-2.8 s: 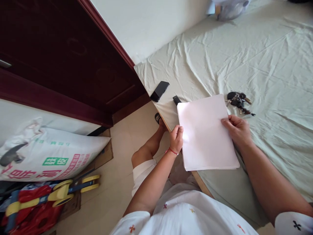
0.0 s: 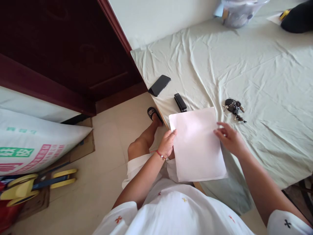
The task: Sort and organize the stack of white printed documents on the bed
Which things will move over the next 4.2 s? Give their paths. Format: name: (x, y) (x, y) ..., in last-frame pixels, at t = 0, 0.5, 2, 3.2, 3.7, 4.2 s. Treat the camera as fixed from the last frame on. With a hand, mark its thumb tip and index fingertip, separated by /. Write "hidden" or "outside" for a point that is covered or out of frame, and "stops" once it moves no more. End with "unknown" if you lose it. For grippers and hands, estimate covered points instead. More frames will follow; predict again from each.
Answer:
stack of white printed documents: (198, 145) (199, 154) (199, 155) (203, 148) (210, 139) (210, 132)
left hand: (179, 129)/(181, 129) (182, 131)/(187, 131) (178, 134)/(181, 137) (175, 126)/(176, 127) (182, 116)/(180, 119) (180, 114)/(179, 115)
right hand: (214, 130)/(214, 125) (191, 119)/(187, 119) (201, 121)/(203, 123) (211, 132)/(210, 138) (213, 117)/(212, 118) (212, 110)/(213, 112)

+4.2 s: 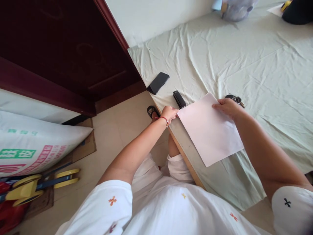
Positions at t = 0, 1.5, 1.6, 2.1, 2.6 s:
stack of white printed documents: (210, 129) (212, 137) (212, 139) (196, 131) (194, 118)
left hand: (180, 112)/(178, 112) (176, 107)/(178, 101) (173, 108)/(175, 104) (177, 123)/(177, 123) (175, 116)/(175, 116)
right hand: (211, 107)/(213, 109) (215, 113)/(215, 114) (215, 115)/(214, 116) (205, 112)/(204, 112) (208, 111)/(209, 111)

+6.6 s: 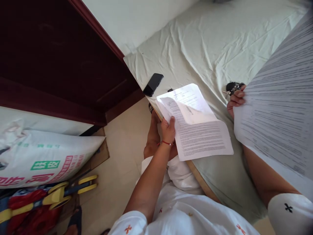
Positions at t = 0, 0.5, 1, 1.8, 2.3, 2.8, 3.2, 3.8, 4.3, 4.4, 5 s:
stack of white printed documents: (196, 124) (201, 121) (200, 115) (199, 116) (192, 120) (192, 121) (192, 121) (200, 116) (199, 118) (199, 117) (206, 116)
left hand: (174, 116)/(173, 113) (172, 115)/(171, 113) (172, 115)/(170, 110) (168, 115)/(170, 111) stops
right hand: (244, 90)/(245, 89) (222, 100)/(226, 97) (213, 106)/(216, 100) (214, 102)/(217, 99) (242, 92)/(242, 90) (248, 93)/(243, 90) (244, 91)/(237, 92) unknown

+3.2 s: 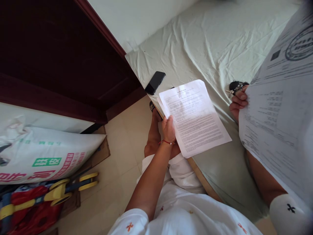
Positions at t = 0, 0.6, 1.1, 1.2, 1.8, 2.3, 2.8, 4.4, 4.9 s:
stack of white printed documents: (195, 119) (202, 115) (202, 117) (202, 116) (208, 115) (204, 111) (205, 110) (198, 122) (197, 122)

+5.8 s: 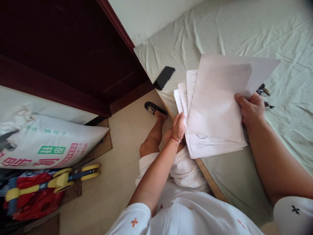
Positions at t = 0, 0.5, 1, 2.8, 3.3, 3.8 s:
stack of white printed documents: (214, 110) (215, 109) (215, 110) (208, 121) (207, 119) (216, 109)

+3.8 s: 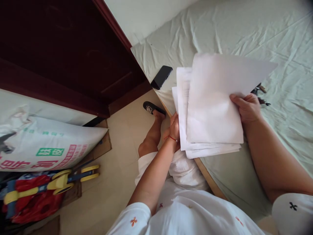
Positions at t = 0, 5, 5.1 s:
stack of white printed documents: (213, 108) (208, 117) (211, 116)
right hand: (230, 97)/(232, 96) (247, 92)/(244, 90) (238, 95)/(238, 94)

